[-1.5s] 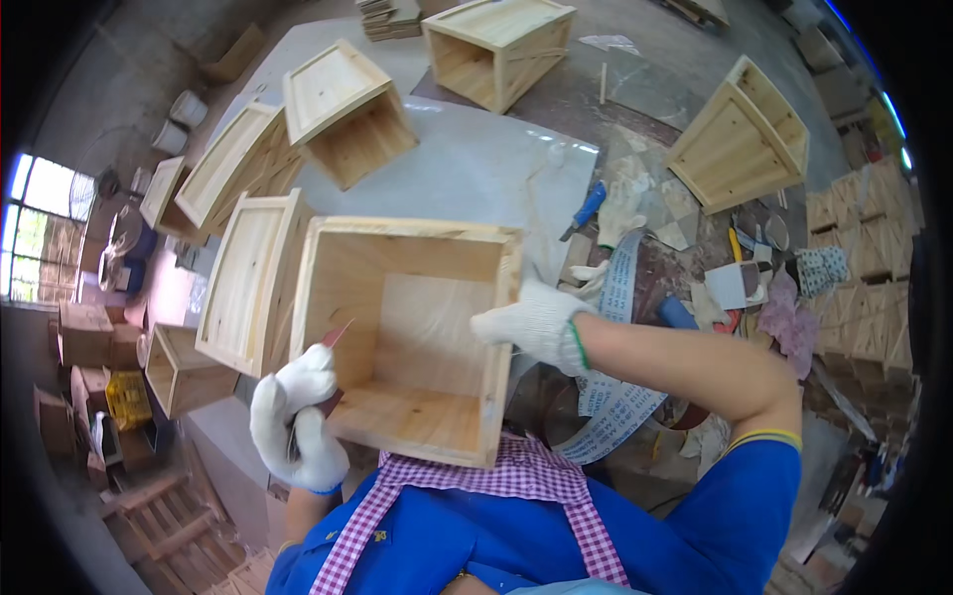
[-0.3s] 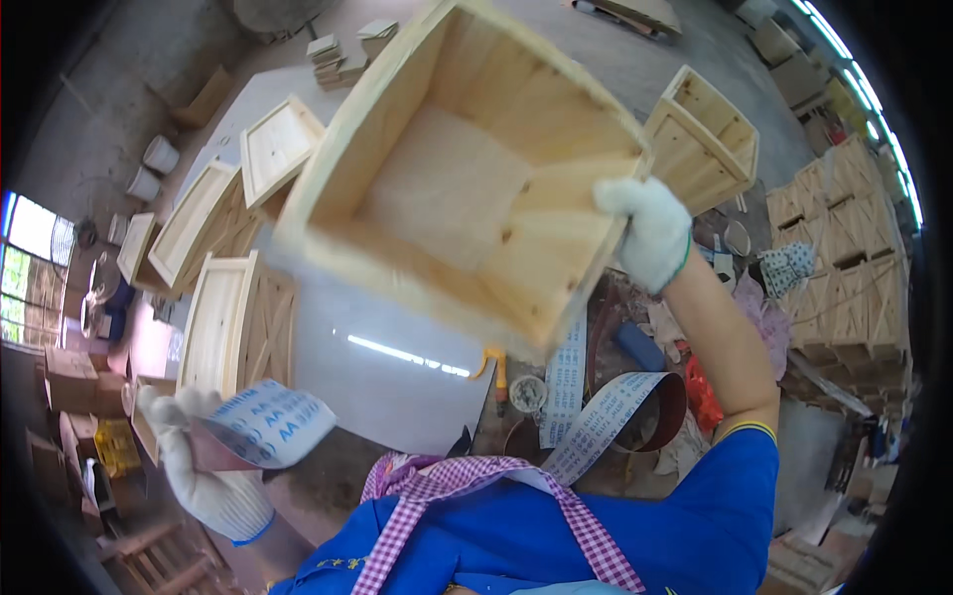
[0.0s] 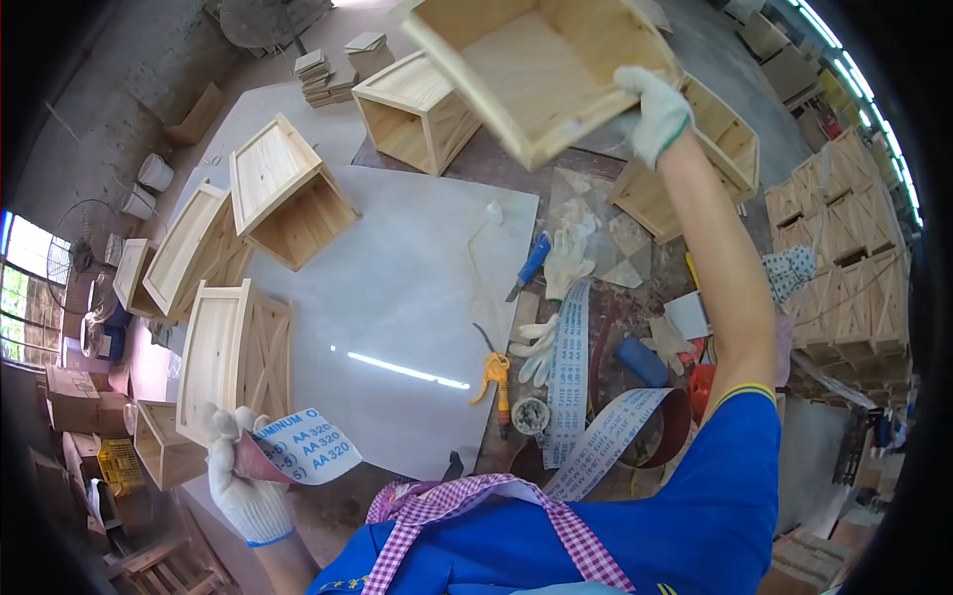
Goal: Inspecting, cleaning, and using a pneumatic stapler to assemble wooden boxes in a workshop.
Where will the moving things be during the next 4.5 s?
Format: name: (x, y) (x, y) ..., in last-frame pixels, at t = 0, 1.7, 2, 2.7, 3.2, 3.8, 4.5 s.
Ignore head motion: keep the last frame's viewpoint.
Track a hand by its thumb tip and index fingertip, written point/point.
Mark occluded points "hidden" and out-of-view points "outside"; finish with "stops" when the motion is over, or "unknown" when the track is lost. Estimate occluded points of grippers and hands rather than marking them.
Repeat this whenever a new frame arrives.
tapered wooden box: (543, 62) (601, 93) stops
tapered wooden box: (235, 357) (235, 357) (235, 357) (235, 357) (235, 357) (241, 369) (234, 417)
piece of sandpaper with blue print: (298, 449) (292, 432) (310, 419) (274, 456) (255, 477) (249, 442) (237, 434)
left hand: (216, 439)/(209, 405) (238, 419)/(230, 414) (256, 411)/(251, 390) (339, 428)/(328, 392) (262, 506)/(250, 481) (289, 441)/(285, 431) (265, 493)/(262, 477)
right hand: (615, 70)/(606, 73) (630, 89)/(627, 78) (596, 83)/(581, 77) (355, 450)/(349, 411) (270, 490)/(266, 472) (260, 447)/(242, 444) (246, 466)/(219, 454)

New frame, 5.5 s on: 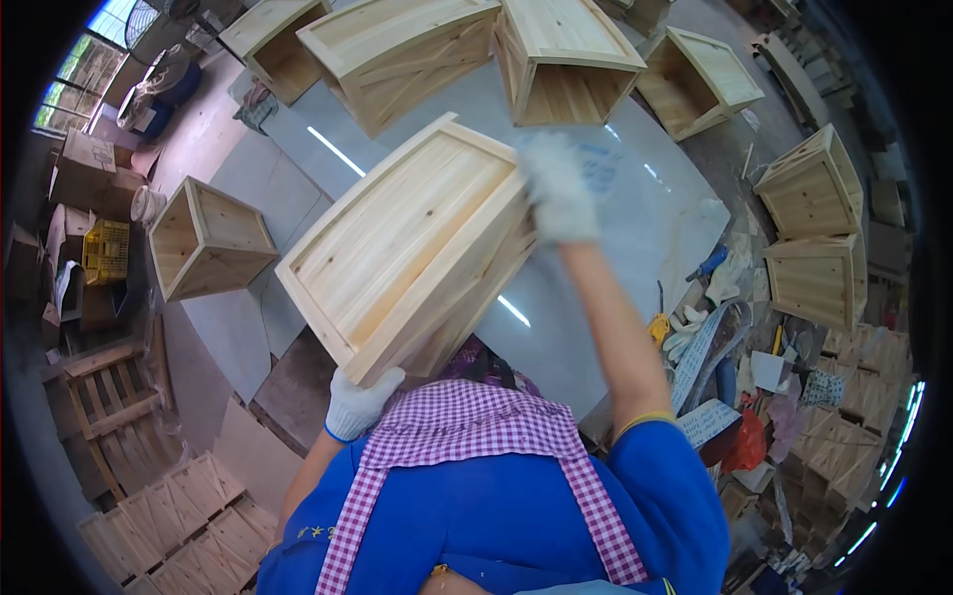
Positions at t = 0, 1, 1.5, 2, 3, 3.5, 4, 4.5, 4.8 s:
tapered wooden box: (412, 250) (395, 238) (426, 248) (440, 252) (477, 259) (440, 262) (433, 246) (449, 235) (444, 231)
piece of sandpaper with blue print: (581, 167) (418, 282) (423, 315) (454, 342) (349, 287) (416, 334) (528, 246) (612, 201) (517, 240)
left hand: (397, 376)/(386, 349) (426, 344)/(414, 320) (437, 373)/(436, 351) (440, 379)/(439, 354) (488, 390)/(491, 360) (442, 381)/(447, 359) (387, 292)/(388, 269) (409, 338)/(399, 312) (394, 333)/(382, 305)
right hand: (535, 181)/(522, 148) (409, 336)/(361, 311) (424, 376)/(384, 360) (428, 400)/(404, 391) (353, 320)/(330, 308) (427, 386)/(401, 376) (515, 276)/(497, 242) (551, 222)/(548, 186) (504, 252)/(497, 215)

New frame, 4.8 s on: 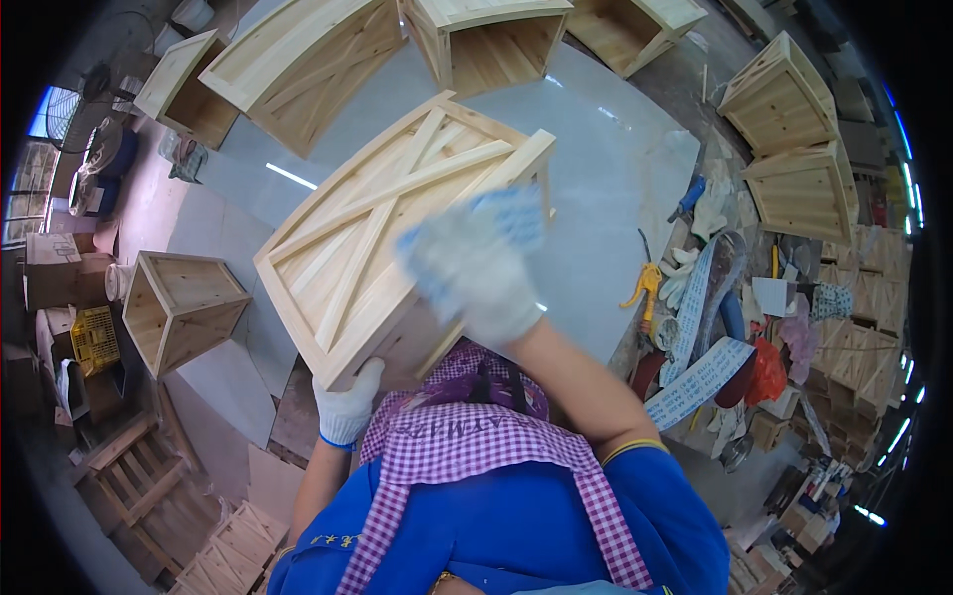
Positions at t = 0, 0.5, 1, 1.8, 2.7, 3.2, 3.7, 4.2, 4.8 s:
piece of sandpaper with blue print: (476, 234) (517, 159) (544, 142) (581, 119) (544, 98) (461, 191) (372, 331) (405, 288) (384, 299)
left hand: (373, 359)/(353, 332) (352, 350)/(324, 317) (355, 338)/(332, 310) (337, 335)/(314, 297) (314, 328)/(286, 286) (359, 324)/(335, 289) (374, 338)/(380, 308) (402, 328)/(390, 303) (385, 340)/(367, 310)
right hand: (466, 250)/(448, 211) (467, 201)/(450, 165) (564, 128)/(552, 95) (551, 143)/(539, 103) (541, 121)/(515, 99) (439, 240)/(395, 221) (393, 356)/(333, 349) (390, 340)/(331, 325) (389, 342)/(342, 328)

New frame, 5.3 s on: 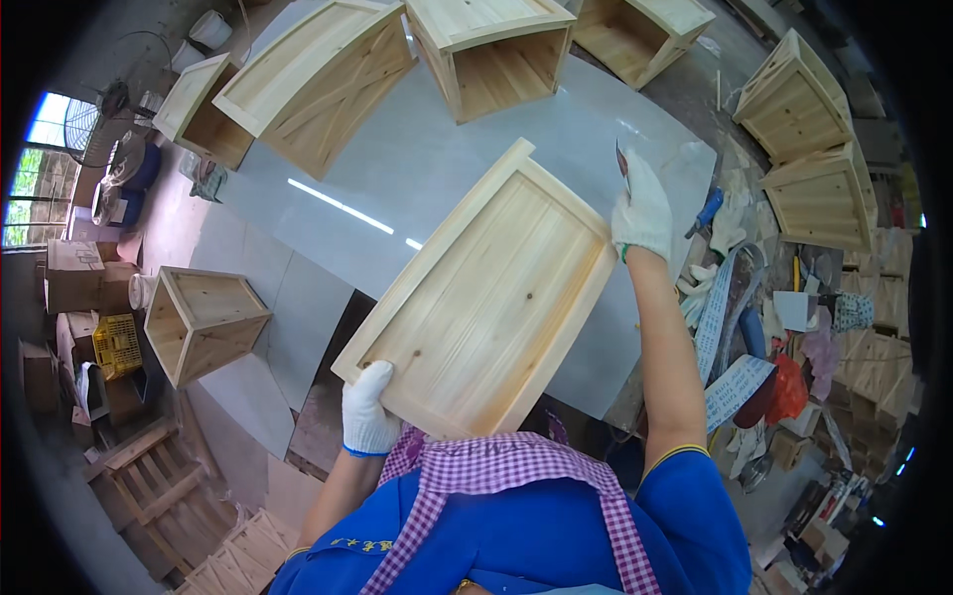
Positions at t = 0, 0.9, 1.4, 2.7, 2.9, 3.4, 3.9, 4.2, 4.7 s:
tapered wooden box: (484, 297) (490, 309) (496, 313) (492, 304) (489, 317) (475, 327) (422, 284) (461, 295) (493, 286)
piece of sandpaper with blue print: (622, 167) (473, 187) (486, 152) (523, 126) (512, 152) (467, 212) (512, 289) (534, 317) (341, 336)
left hand: (388, 368)/(384, 339) (418, 382)/(407, 355) (420, 379)/(407, 350) (422, 377)/(412, 352) (424, 374)/(416, 351) (430, 374)/(432, 338) (453, 387)/(453, 352) (472, 398)/(474, 369) (490, 398)/(488, 368)
right hand: (627, 190)/(624, 149) (480, 191)/(492, 182) (487, 168)/(498, 165) (526, 138)/(533, 136) (510, 166)/(491, 150) (441, 258)/(402, 256) (517, 319)/(477, 270) (507, 329)/(490, 305) (373, 386)/(336, 378)

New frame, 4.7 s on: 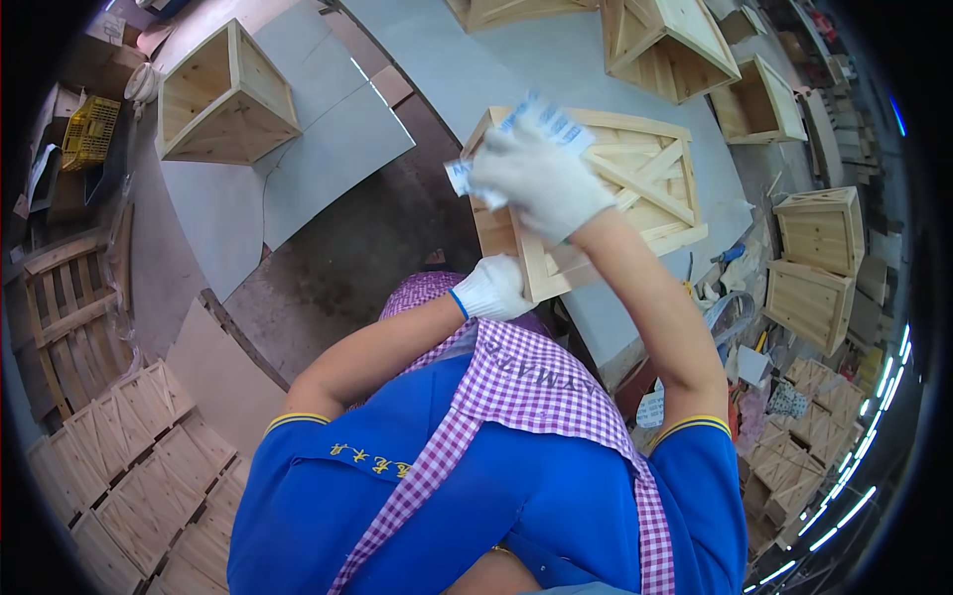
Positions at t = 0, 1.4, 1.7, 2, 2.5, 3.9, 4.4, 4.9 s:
tapered wooden box: (588, 198) (582, 187) (585, 186) (593, 190) (592, 183) (552, 176) (557, 173) (558, 168)
piece of sandpaper with blue print: (521, 144) (711, 204) (663, 182) (620, 160) (631, 132) (703, 218) (716, 229) (670, 218)
left hand: (536, 296)/(541, 268) (506, 152)/(499, 143) (500, 153)/(492, 145) (478, 145)/(502, 147) (473, 129)/(508, 132) (500, 294)/(512, 265) (501, 286)/(501, 258) (500, 282)/(504, 251)
right hand: (511, 211)/(483, 182) (675, 212)/(672, 194) (655, 195)/(648, 173) (602, 163)/(594, 142) (614, 157)/(603, 141) (675, 232)/(678, 209) (693, 223)/(701, 209) (647, 234)/(658, 213)

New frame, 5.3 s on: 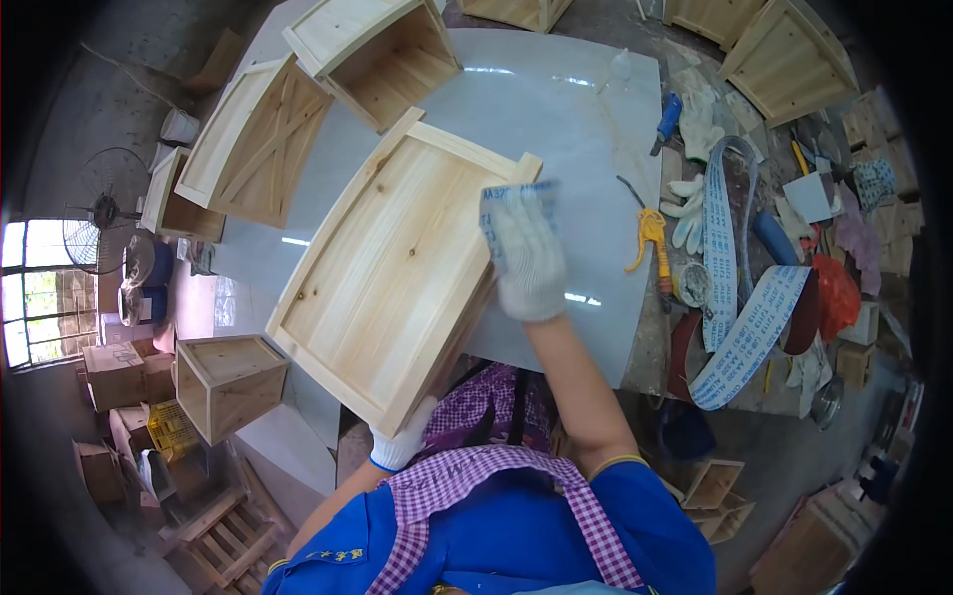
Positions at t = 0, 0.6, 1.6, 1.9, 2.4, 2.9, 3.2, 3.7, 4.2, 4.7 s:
tapered wooden box: (399, 271) (396, 270) (396, 262) (400, 263) (401, 264) (406, 268) (406, 268) (410, 262) (422, 268) (401, 273)
piece of sandpaper with blue print: (518, 216) (520, 213) (524, 183) (571, 153) (519, 196) (497, 256) (459, 302) (424, 378) (421, 447) (400, 383)
left hand: (429, 404)/(411, 377) (429, 408)/(413, 379) (430, 395)/(412, 368) (432, 396)/(414, 370) (437, 387)/(426, 363) (448, 375)/(438, 351) (454, 373)/(446, 352) (456, 373)/(458, 357) (460, 372)/(458, 364) (460, 376)/(457, 354)
right hand: (507, 240)/(503, 205) (497, 220)/(501, 186) (529, 180)/(534, 139) (537, 178)/(536, 138) (503, 234)/(475, 205) (456, 334)/(433, 316) (447, 367)/(418, 352) (427, 424)/(400, 414) (434, 464)/(414, 448) (438, 438)/(399, 429)

